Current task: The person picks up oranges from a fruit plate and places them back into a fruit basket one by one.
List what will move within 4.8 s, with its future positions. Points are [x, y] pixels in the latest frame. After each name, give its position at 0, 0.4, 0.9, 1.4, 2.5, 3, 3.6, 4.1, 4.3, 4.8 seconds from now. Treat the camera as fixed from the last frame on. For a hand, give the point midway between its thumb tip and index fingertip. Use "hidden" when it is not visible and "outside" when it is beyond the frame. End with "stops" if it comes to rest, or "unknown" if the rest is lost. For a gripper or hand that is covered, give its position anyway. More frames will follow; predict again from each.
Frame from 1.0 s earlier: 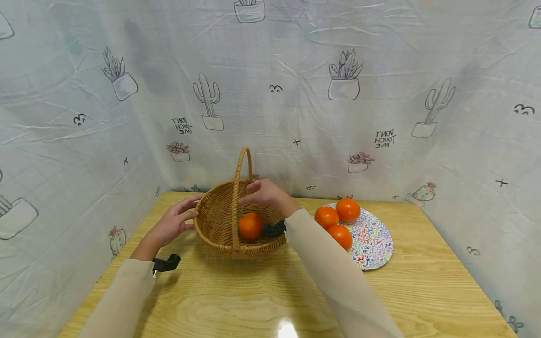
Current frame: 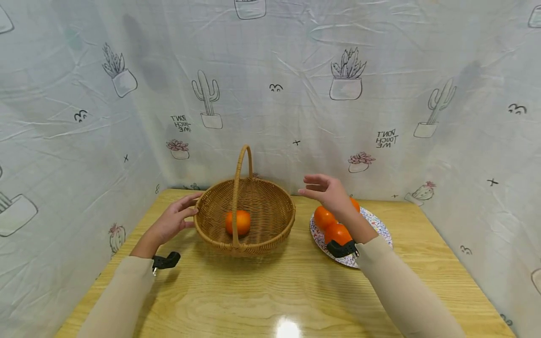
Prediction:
deep orange fruit: [337, 236] [337, 236] [337, 236] [336, 242] [337, 243] [338, 242] [338, 242] [336, 245] [334, 246] [328, 242]
right hand: [299, 186] [323, 201] [334, 225] [333, 238] [334, 239] [334, 239] [335, 238] [333, 242] [332, 243] [326, 237]

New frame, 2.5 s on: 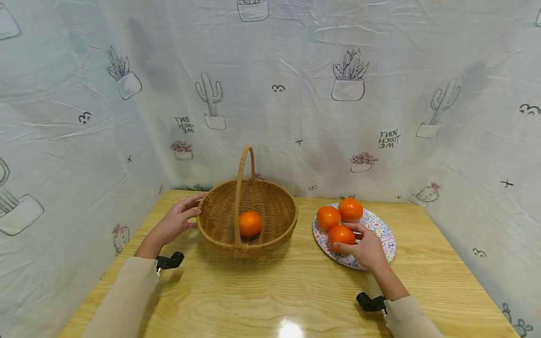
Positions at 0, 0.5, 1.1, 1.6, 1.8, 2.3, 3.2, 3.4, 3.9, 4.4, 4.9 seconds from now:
deep orange fruit: [341, 239] [342, 238] [342, 239] [340, 242] [339, 243] [333, 238] [313, 221] [309, 217] [294, 207] [281, 199] [267, 192]
right hand: [338, 236] [338, 236] [339, 236] [337, 239] [336, 240] [331, 234] [310, 216] [305, 212] [289, 201] [275, 192] [261, 185]

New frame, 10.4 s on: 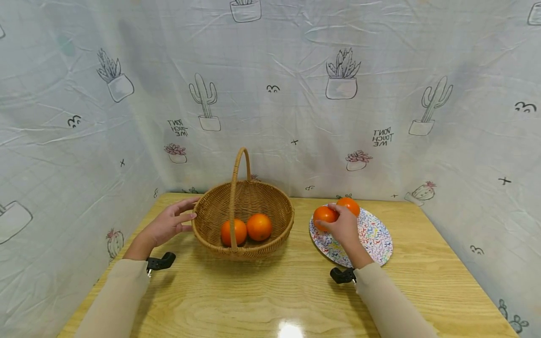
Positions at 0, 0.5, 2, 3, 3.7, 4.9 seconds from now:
deep orange fruit: [325, 220] [325, 220] [325, 219] [322, 222] [320, 217] [292, 196]
right hand: [321, 213] [322, 215] [321, 215] [318, 217] [316, 212] [287, 192]

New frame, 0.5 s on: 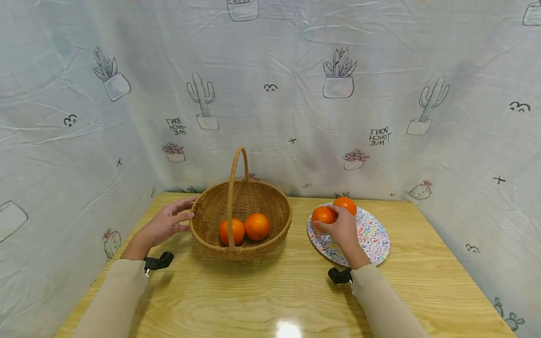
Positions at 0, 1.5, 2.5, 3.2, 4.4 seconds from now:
deep orange fruit: [323, 220] [323, 218] [320, 222] [318, 216] [290, 195]
right hand: [320, 215] [319, 214] [316, 217] [314, 212] [285, 191]

